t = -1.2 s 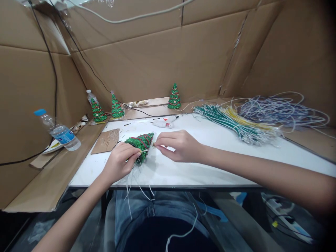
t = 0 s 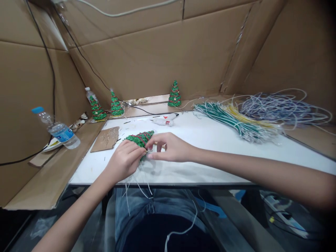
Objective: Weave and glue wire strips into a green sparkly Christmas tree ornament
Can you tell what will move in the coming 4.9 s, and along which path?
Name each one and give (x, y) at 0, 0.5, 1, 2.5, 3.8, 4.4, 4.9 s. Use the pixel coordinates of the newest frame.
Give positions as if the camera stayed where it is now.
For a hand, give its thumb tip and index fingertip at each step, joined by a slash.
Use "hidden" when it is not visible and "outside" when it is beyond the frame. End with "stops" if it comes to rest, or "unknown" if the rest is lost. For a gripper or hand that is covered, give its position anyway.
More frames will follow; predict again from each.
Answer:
right hand: (149, 157)/(147, 150) (154, 152)/(152, 151) (155, 152)/(153, 153) (148, 150)/(154, 156) (150, 151)/(153, 156) (155, 149)/(153, 151) (151, 154)/(153, 152)

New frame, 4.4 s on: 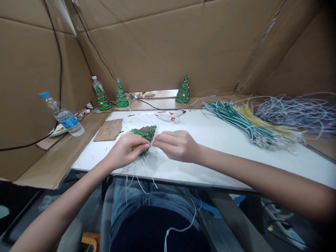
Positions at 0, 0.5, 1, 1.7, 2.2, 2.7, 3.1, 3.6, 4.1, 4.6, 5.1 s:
right hand: (157, 144)/(155, 146) (152, 149)/(154, 146) (156, 144)/(155, 145) (153, 142)/(152, 146) (160, 146)/(155, 146) (158, 149)/(157, 150) (152, 143)/(155, 149) (154, 144)/(150, 146) (150, 141)/(150, 146) (151, 146)/(150, 143) (149, 141)/(151, 145)

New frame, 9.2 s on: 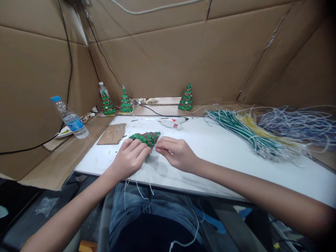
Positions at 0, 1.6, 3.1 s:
green sparkly tree ornament with loose wires: (145, 141) (137, 146) (137, 146)
clear water bottle with blue label: (72, 120) hidden (129, 240)
right hand: (158, 149)/(156, 153) (174, 155)/(176, 160) (198, 199)/(196, 189)

